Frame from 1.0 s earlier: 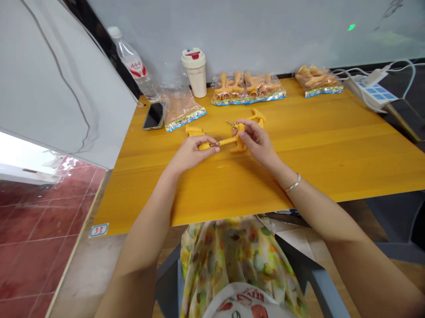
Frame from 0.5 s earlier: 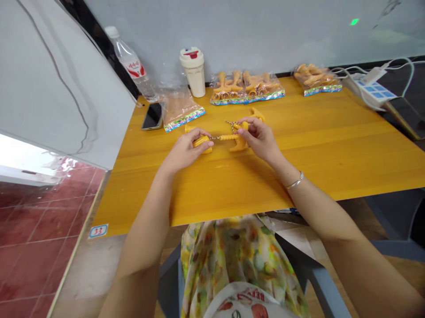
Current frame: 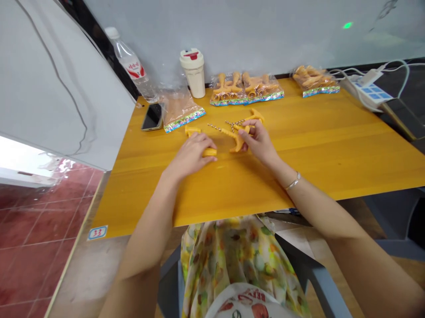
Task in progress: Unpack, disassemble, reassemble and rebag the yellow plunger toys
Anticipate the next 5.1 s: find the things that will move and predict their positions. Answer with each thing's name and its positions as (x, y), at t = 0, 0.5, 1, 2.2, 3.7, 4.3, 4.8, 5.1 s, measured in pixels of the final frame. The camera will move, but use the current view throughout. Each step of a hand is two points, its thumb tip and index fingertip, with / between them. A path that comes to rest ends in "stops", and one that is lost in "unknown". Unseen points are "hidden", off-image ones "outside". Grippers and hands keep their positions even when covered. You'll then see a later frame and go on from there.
yellow T-handle corkscrew: (232, 137) (226, 149) (224, 153) (244, 153) (244, 153) (236, 144) (241, 126) (249, 127)
yellow plastic sleeve: (209, 153) (213, 161) (213, 160) (205, 160) (210, 160) (199, 133) stops
left hand: (214, 157)/(213, 151) (217, 165)/(217, 158) (220, 165)/(221, 157) (241, 169)/(248, 156) (216, 167)/(214, 155) (208, 136)/(200, 130) (207, 126)/(201, 132) (204, 122)/(195, 135)
right hand: (238, 127)/(242, 124) (228, 145)/(233, 141) (230, 150)/(225, 144) (254, 122)/(253, 115) (243, 167)/(236, 155) (235, 143)/(236, 141) (251, 112)/(246, 118) (256, 109)/(250, 115)

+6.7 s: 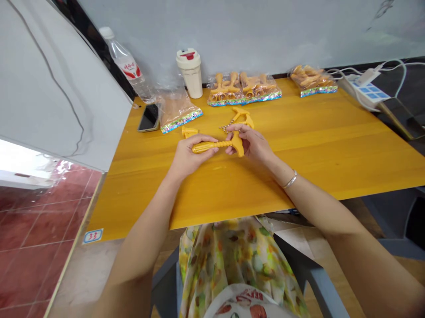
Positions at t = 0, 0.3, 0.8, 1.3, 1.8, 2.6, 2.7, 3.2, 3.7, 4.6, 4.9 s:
yellow T-handle corkscrew: (232, 143) (230, 144) (232, 144) (227, 135) (229, 139) (233, 160) (234, 162) (229, 140) (231, 140) stops
yellow plastic sleeve: (203, 147) (198, 145) (201, 148) (195, 144) (199, 145) (212, 163) (214, 165) (210, 152) (210, 152) (211, 152) (214, 153)
left hand: (219, 149)/(217, 143) (215, 147)/(211, 141) (218, 150)/(215, 145) (213, 146)/(210, 139) (215, 147)/(212, 141) (217, 165)/(216, 162) (218, 167)/(218, 165) (219, 153)/(218, 151) (218, 152)/(219, 149) stops
right hand: (236, 132)/(228, 131) (224, 149)/(219, 141) (231, 127)/(230, 154) (228, 138)/(229, 144) (229, 133)/(233, 154) (247, 117)/(251, 132) (248, 121)/(252, 132) (229, 136)/(227, 141) (227, 134)/(231, 143) (227, 150)/(227, 134) (228, 144)/(234, 142)

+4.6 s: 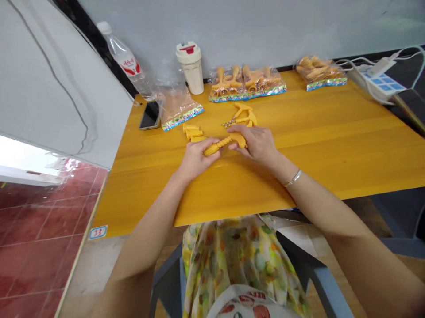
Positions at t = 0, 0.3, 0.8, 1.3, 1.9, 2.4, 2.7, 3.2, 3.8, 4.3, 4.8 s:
yellow T-handle corkscrew: (233, 139) (235, 140) (239, 170) (236, 178) stops
yellow plastic sleeve: (212, 149) (216, 151) (219, 169) (212, 179) stops
yellow T-handle corkscrew: hidden hidden (243, 140) (240, 136) (241, 130) (235, 136) (231, 143) (231, 146) (235, 148) (234, 143) (229, 135)
yellow plastic sleeve: (200, 141) (200, 141) (200, 141) (201, 148) (197, 138) (205, 142) (208, 148) (209, 148) (210, 150) (211, 148) (205, 144)
left hand: (218, 150)/(221, 145) (221, 151)/(222, 145) (229, 177)/(225, 173) (215, 152)/(206, 147) (206, 141)/(196, 135) (213, 147)/(205, 140) (221, 151)/(217, 145) (219, 150)/(219, 146) (222, 152)/(221, 148) (220, 148)/(219, 144) (214, 144)/(213, 140)
right hand: (228, 148)/(228, 131) (229, 142)/(236, 139) (241, 138)/(244, 138) (238, 137)/(238, 136) (241, 133)/(238, 130) (234, 137)/(231, 138) (229, 143)/(224, 146) (227, 146)/(221, 145) (225, 155)/(222, 149) (234, 123)/(221, 136) (235, 136)/(227, 126)

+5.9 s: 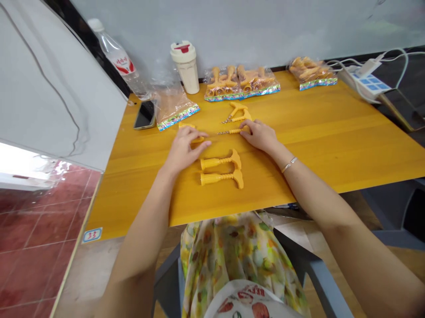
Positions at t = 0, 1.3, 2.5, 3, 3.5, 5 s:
yellow T-handle corkscrew: (240, 131) (233, 128) (223, 135) (225, 134) (224, 143) (228, 147)
yellow plastic sleeve: (198, 140) (202, 135) (201, 141) (204, 142) (205, 148) (208, 155)
yellow T-handle corkscrew: (243, 117) (243, 117) (243, 117) (243, 117) (242, 119) (231, 124)
yellow plastic sleeve: (190, 132) (190, 132) (190, 132) (190, 132) (190, 132) (204, 134)
left hand: (210, 144)/(209, 138) (206, 139)/(201, 133) (213, 141)/(211, 136) (214, 143)/(214, 137) (215, 148)/(214, 145) (207, 138)/(204, 132)
right hand: (241, 132)/(241, 128) (235, 129)/(233, 122) (227, 132)/(222, 124) (231, 124)/(222, 136) (243, 126)/(237, 115) (232, 125)/(231, 121)

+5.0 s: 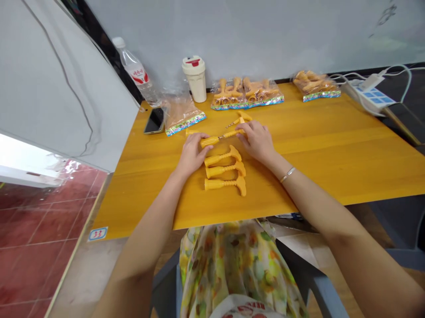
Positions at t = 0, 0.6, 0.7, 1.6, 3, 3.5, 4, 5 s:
yellow T-handle corkscrew: (235, 133) (227, 137) (229, 138) (229, 141) (234, 148) (217, 136) (225, 150) (225, 150)
yellow plastic sleeve: (209, 141) (201, 142) (204, 143) (208, 148) (214, 152) (201, 142) (208, 155) (208, 155)
yellow T-handle corkscrew: (242, 117) (242, 117) (242, 117) (242, 117) (242, 117) (242, 117) (242, 117) (228, 130)
yellow plastic sleeve: (193, 133) (193, 133) (193, 133) (193, 133) (193, 133) (193, 133) (194, 134) (208, 136)
left hand: (212, 145)/(209, 139) (210, 145)/(203, 139) (213, 147)/(206, 141) (215, 149)/(216, 144) (222, 153)/(218, 150) (207, 142)/(203, 141) (201, 135)/(199, 128) (210, 139)/(211, 133)
right hand: (237, 133)/(235, 129) (230, 146)/(225, 132) (232, 140)/(227, 135) (230, 145)/(225, 135) (231, 133)/(236, 156) (228, 145)/(227, 150) (239, 133)/(235, 131) (227, 132)/(222, 129)

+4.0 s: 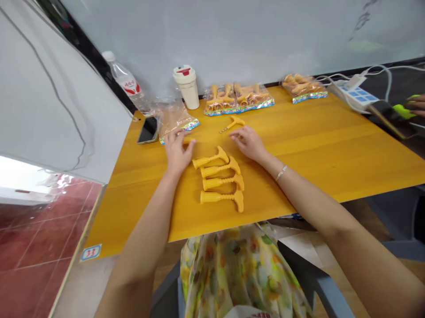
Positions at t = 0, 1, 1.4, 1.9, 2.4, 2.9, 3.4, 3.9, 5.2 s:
yellow T-handle corkscrew: (235, 122) (222, 135) (218, 138) (217, 141) (218, 139) (220, 143) (213, 138) (212, 138) (230, 132)
yellow plastic sleeve: (188, 141) (202, 142) (198, 145) (193, 149) (193, 149) (197, 152) (193, 149) (190, 147) (212, 133)
left hand: (196, 142)/(193, 135) (205, 145)/(205, 139) (206, 149)/(201, 143) (208, 148)/(204, 147) (207, 146)/(204, 144) (210, 150)/(206, 147) (206, 147)/(201, 144) (205, 145)/(200, 143) (196, 141)/(186, 128)
right hand: (233, 137)/(229, 136) (221, 137)/(216, 135) (216, 138)/(214, 129) (214, 135)/(213, 132) (221, 123)/(213, 136) (219, 124)/(225, 150) (212, 138)/(221, 148) (217, 132)/(214, 131) (231, 127)/(234, 139)

